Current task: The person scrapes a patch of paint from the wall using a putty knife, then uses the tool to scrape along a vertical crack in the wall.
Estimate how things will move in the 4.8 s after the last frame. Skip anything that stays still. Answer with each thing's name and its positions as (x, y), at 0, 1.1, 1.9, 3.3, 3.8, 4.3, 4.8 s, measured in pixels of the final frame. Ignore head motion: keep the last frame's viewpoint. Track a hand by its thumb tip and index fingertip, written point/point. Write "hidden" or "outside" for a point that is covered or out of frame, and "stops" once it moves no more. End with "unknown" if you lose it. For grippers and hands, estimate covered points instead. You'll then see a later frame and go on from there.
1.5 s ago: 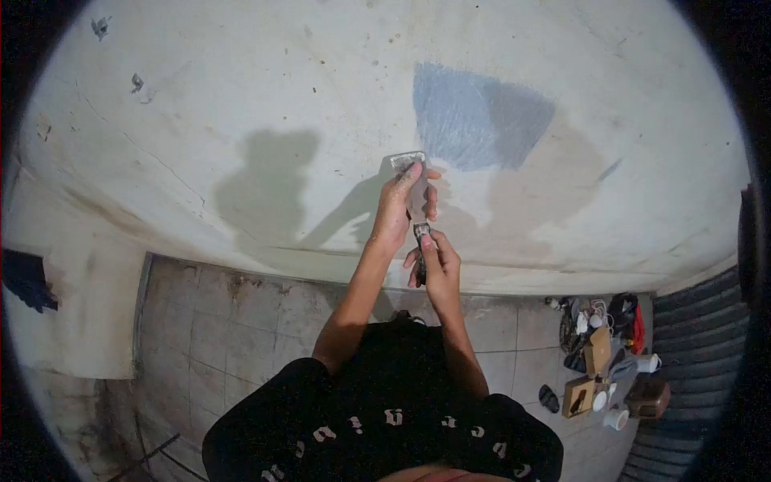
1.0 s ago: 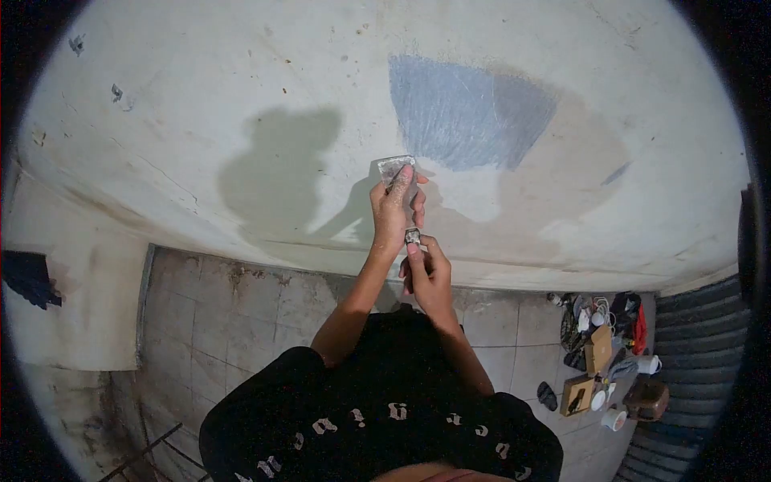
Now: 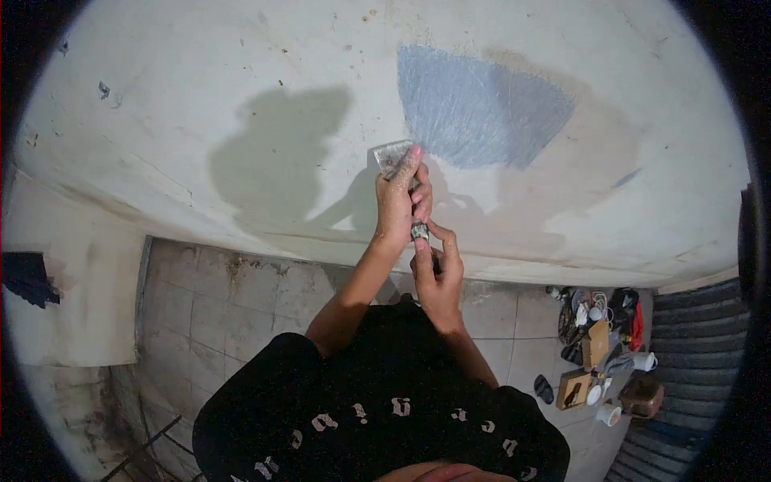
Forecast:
metal putty knife with black handle: (414, 214) (409, 222) (413, 197) (467, 188) (425, 180) (429, 179) (397, 237)
left hand: (414, 150)/(421, 182) (423, 161)/(421, 193) (418, 131)/(422, 163) (322, 251)/(337, 253) (307, 265)/(315, 265) (292, 273)/(302, 273) (379, 213)/(403, 211)
right hand: (420, 245)/(425, 226) (407, 245)/(416, 229) (415, 225)/(422, 211) (498, 203)/(493, 239) (454, 217)/(459, 237) (459, 165)/(451, 204) (420, 264)/(415, 253)

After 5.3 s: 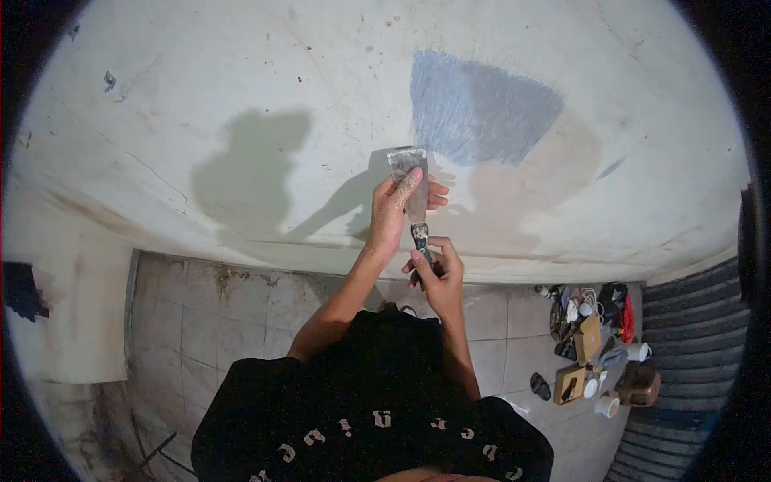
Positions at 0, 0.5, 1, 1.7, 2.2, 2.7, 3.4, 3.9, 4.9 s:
metal putty knife with black handle: (417, 214) (416, 207) (414, 206) (412, 209) (412, 201) (409, 215) (408, 213) (412, 215) (415, 194)
left hand: (416, 169)/(429, 176) (416, 144)/(429, 169) (417, 139)/(426, 167) (421, 142)/(427, 169) (421, 143)/(427, 172) (419, 154)/(423, 179) (413, 154)/(421, 179) (417, 158)/(425, 182) (415, 128)/(426, 158)
right hand: (418, 252)/(421, 237) (421, 243)/(427, 217) (417, 241)/(422, 218) (412, 239)/(419, 218) (412, 244)/(419, 222) (411, 247)/(416, 227) (408, 248)/(420, 224) (413, 248)/(422, 226) (414, 230)/(422, 211)

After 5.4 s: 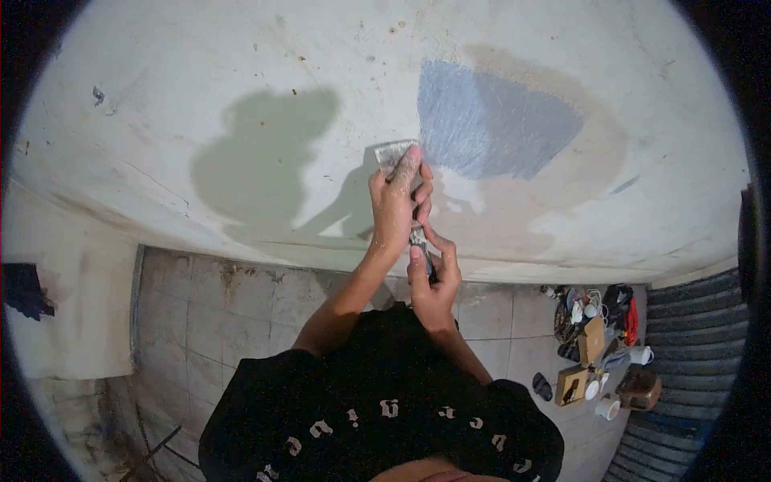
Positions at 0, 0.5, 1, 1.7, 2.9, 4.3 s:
metal putty knife with black handle: (414, 218) (409, 217) (411, 223) (416, 191) (419, 199) (424, 217)
left hand: (415, 146)/(426, 178) (416, 144)/(426, 173) (419, 151)/(428, 181) (417, 101)/(430, 143) (420, 117)/(432, 156) (424, 133)/(435, 164)
right hand: (412, 252)/(421, 231) (408, 257)/(420, 229) (406, 253)/(421, 233) (414, 228)/(428, 203) (418, 238)/(432, 215) (426, 253)/(436, 229)

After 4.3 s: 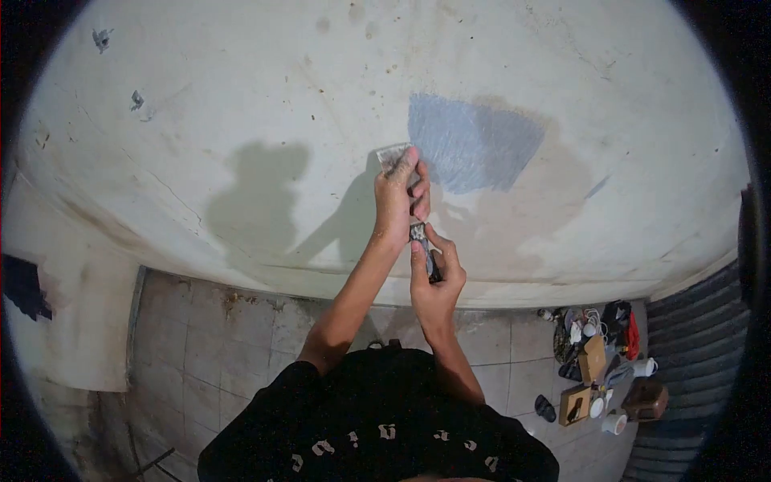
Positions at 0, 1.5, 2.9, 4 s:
metal putty knife with black handle: (414, 216) (408, 211) (422, 237) (458, 397)
left hand: (411, 148)/(422, 173) (408, 144)/(418, 171) (414, 184)/(430, 203) (311, 413)/(314, 418)
right hand: (417, 246)/(425, 228) (408, 245)/(418, 229) (426, 262)/(429, 240) (453, 396)/(456, 402)

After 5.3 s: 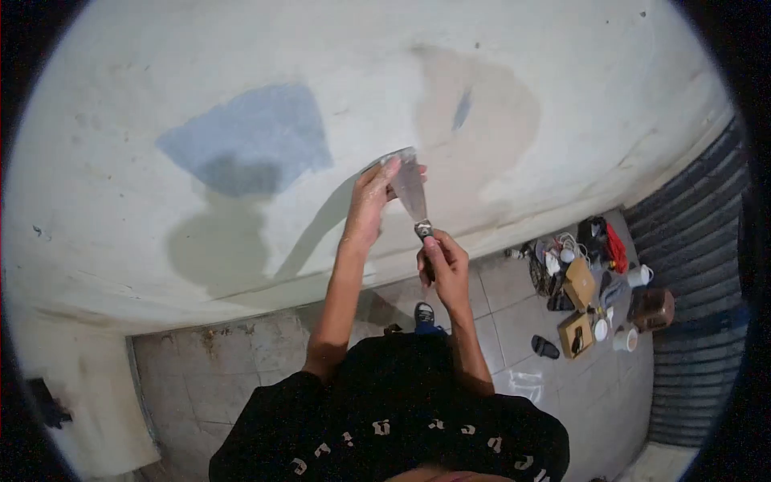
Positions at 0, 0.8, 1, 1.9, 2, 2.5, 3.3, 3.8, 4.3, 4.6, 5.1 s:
metal putty knife with black handle: (418, 214) (452, 202) (458, 197) (469, 181) (465, 196) (471, 185) (472, 184) (475, 181) stops
left hand: (393, 164)/(410, 166) (449, 139)/(457, 157) (454, 128)/(462, 151) (463, 115)/(473, 141) (461, 124)/(471, 148) (464, 117)/(472, 140) (466, 113)/(474, 141) (471, 107)/(477, 132) (475, 103)/(480, 129) stops
right hand: (428, 241)/(417, 237) (463, 224)/(452, 233) (467, 217)/(455, 228) (478, 208)/(467, 224) (476, 214)/(464, 229) (480, 206)/(468, 218) (482, 204)/(468, 219) (486, 198)/(472, 214) (487, 196)/(476, 213) stops

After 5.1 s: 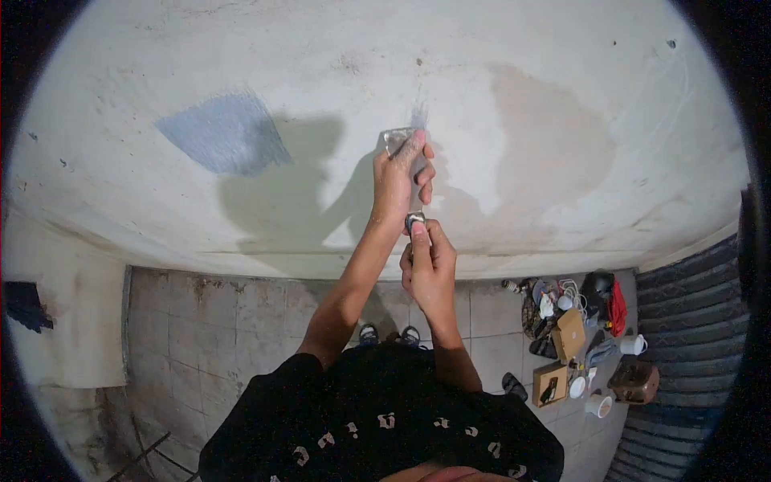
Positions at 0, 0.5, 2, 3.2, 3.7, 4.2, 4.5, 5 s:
metal putty knife with black handle: (413, 202) (411, 204) (420, 186) (426, 189) (427, 197) (425, 204) (423, 206) (425, 196)
left hand: (423, 122)/(430, 149) (423, 129)/(429, 155) (428, 111)/(434, 139) (439, 115)/(443, 140) (436, 123)/(442, 151) (433, 126)/(439, 150) (432, 133)/(437, 159) (434, 119)/(439, 148)

